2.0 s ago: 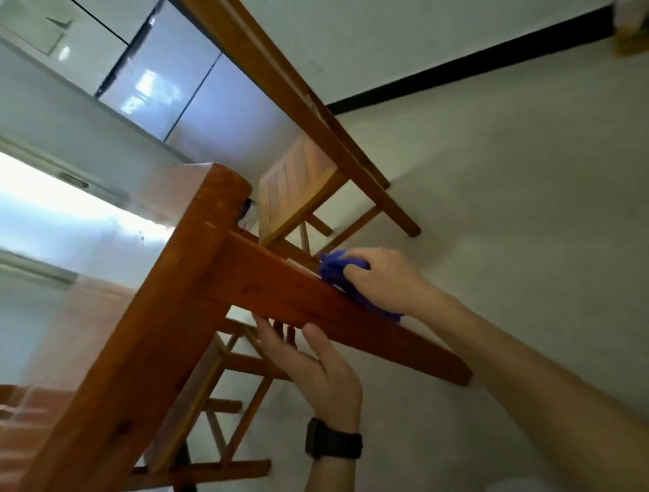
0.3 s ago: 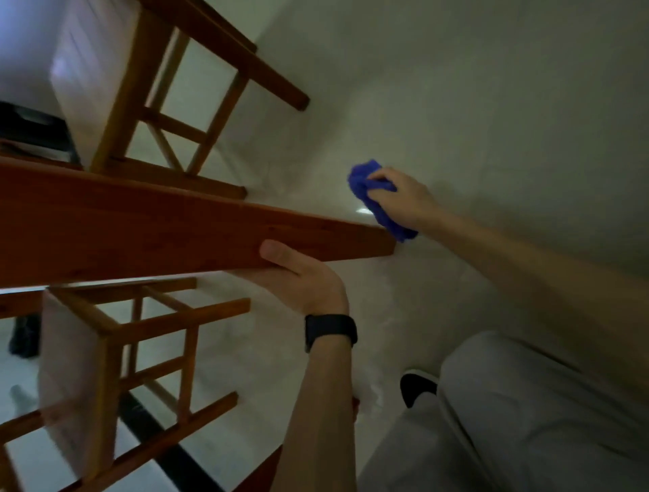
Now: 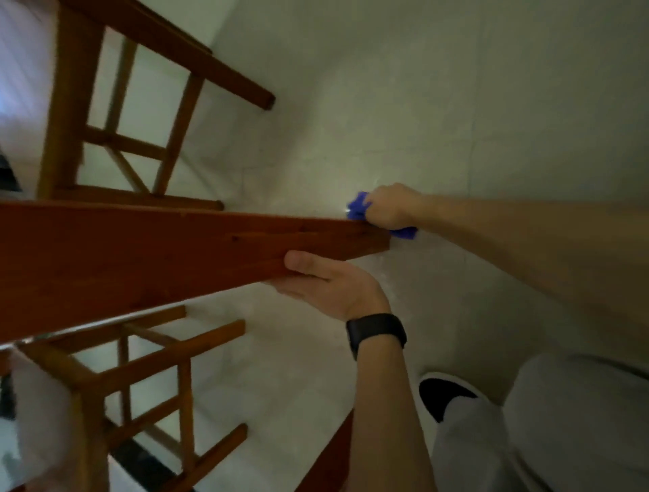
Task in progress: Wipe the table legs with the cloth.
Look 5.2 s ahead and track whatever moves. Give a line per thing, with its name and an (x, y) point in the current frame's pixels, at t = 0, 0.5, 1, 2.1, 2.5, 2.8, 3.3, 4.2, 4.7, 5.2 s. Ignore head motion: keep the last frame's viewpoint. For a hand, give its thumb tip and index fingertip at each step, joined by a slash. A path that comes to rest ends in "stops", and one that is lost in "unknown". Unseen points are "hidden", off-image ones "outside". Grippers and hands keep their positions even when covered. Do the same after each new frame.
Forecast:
blue cloth: (363, 210) (380, 214) (402, 224) (383, 223) (384, 248) (376, 262) (156, 302) (89, 339) (223, 308) (294, 272)
right hand: (364, 206)/(370, 220) (379, 204)/(385, 214) (386, 208)/(401, 214) (382, 222)/(384, 211) (375, 244)/(380, 235) (376, 257)/(368, 248) (138, 375)/(125, 262) unknown

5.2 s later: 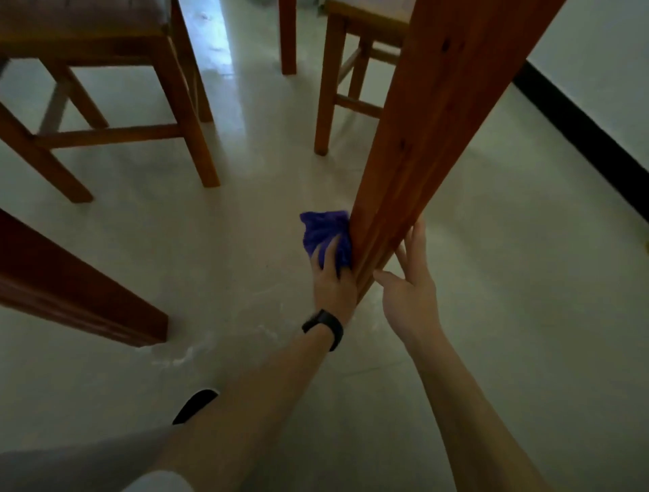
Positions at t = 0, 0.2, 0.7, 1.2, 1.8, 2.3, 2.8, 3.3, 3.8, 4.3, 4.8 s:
blue cloth: (328, 235) (340, 322) (337, 298) (411, 68) (249, 279) outside outside outside outside (59, 251) (139, 287)
left hand: (338, 257)/(333, 238) (334, 320)/(333, 313) (338, 288)/(335, 289) (451, 127)/(421, 59) (248, 285)/(253, 257) outside unknown
right hand: (378, 265)/(418, 207) (384, 273)/(423, 208) (380, 273)/(420, 212) (474, 173)/(455, 149) (262, 267)/(315, 236) outside outside outside outside (56, 267)/(56, 231) (133, 270)/(130, 266)

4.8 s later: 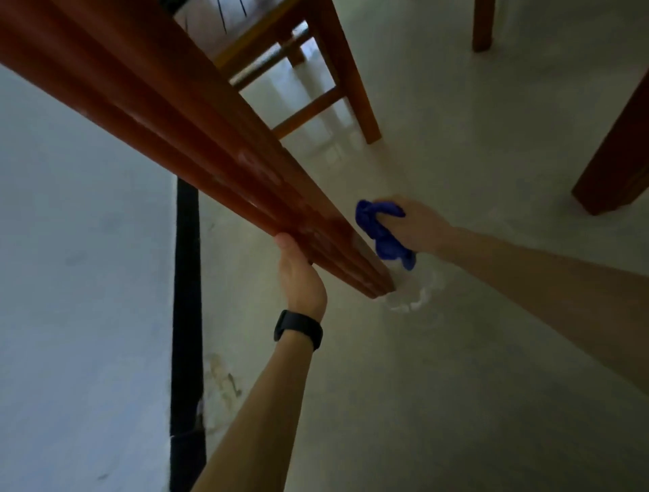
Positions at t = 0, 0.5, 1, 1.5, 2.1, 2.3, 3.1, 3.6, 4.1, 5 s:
blue cloth: (381, 231) (386, 285) (239, 94) (157, 194) outside outside outside (307, 271) (286, 244) (300, 217)
left hand: (280, 227)/(297, 212) (274, 231)/(297, 208) (193, 185)/(216, 155) (133, 190)/(136, 142) (41, 181)/(88, 129) outside/(32, 89) (60, 163)/(76, 113) (111, 190)/(149, 146) (135, 190)/(143, 156) (198, 210)/(197, 178)
right hand: (374, 215)/(366, 214) (389, 271)/(390, 264) (220, 97)/(232, 12) (194, 241)/(125, 167) outside (8, 93)/outside outside (313, 291)/(304, 286) (296, 257)/(268, 220) (292, 244)/(279, 221)

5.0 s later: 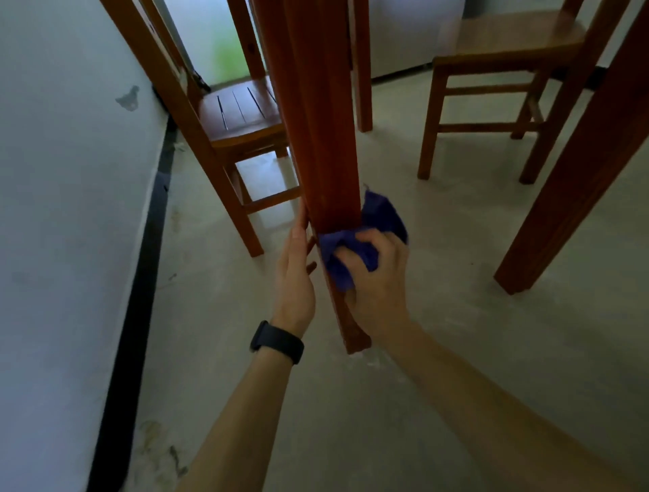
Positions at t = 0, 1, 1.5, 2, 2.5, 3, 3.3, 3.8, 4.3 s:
blue cloth: (359, 241) (353, 317) (372, 358) (342, 329) (320, 127) (353, 340) (313, 311) (169, 72) (292, 203)
left hand: (303, 216)/(313, 193) (303, 241)/(303, 218) unknown
right hand: (344, 264)/(343, 242) (351, 323)/(353, 308) (376, 353)/(378, 352) (346, 321)/(348, 319) (305, 151)/(327, 80) (354, 336)/(344, 311) (309, 307)/(307, 275) (315, 101)/(338, 65) (306, 75)/(313, 66)

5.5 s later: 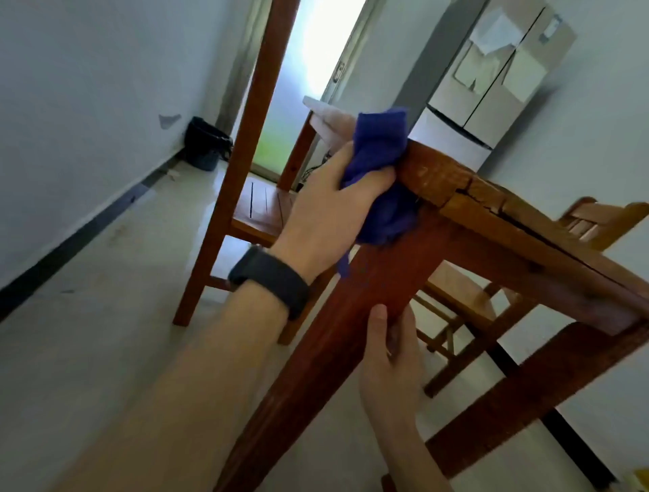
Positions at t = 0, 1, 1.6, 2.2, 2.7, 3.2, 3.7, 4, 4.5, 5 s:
blue cloth: (377, 181) (253, 401) (230, 409) (200, 488) outside outside outside outside (397, 328) outside
left hand: (389, 163)/(393, 151) (264, 393)/(260, 401) (227, 407)/(231, 391) (201, 447)/(202, 447) outside (216, 474)/outside outside (256, 479)/(248, 479) (311, 334)/(320, 320) (313, 331)/(325, 328)
right hand: (382, 308)/(393, 280) (344, 340)/(382, 309) (321, 370)/(354, 343) (319, 374)/(354, 353) (295, 401)/(327, 381) (295, 404)/(322, 387) outside/(232, 480) outside (381, 329)/(416, 305) (298, 474)/(294, 442)

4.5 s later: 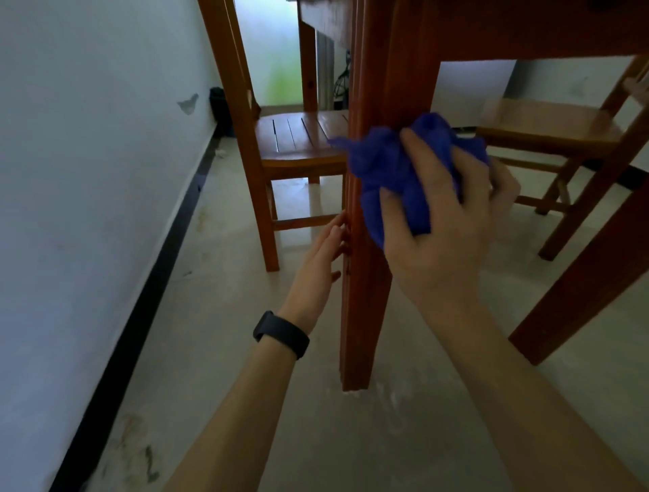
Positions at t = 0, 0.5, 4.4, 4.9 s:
blue cloth: (408, 174) (386, 362) (365, 347) (290, 365)
left hand: (338, 223)/(348, 209) (337, 220)/(354, 215) (360, 285)/(342, 264) (294, 344)/(293, 331)
right hand: (391, 183)/(421, 137) (383, 347)/(374, 324) (376, 333)/(373, 328) (327, 375)/(334, 349)

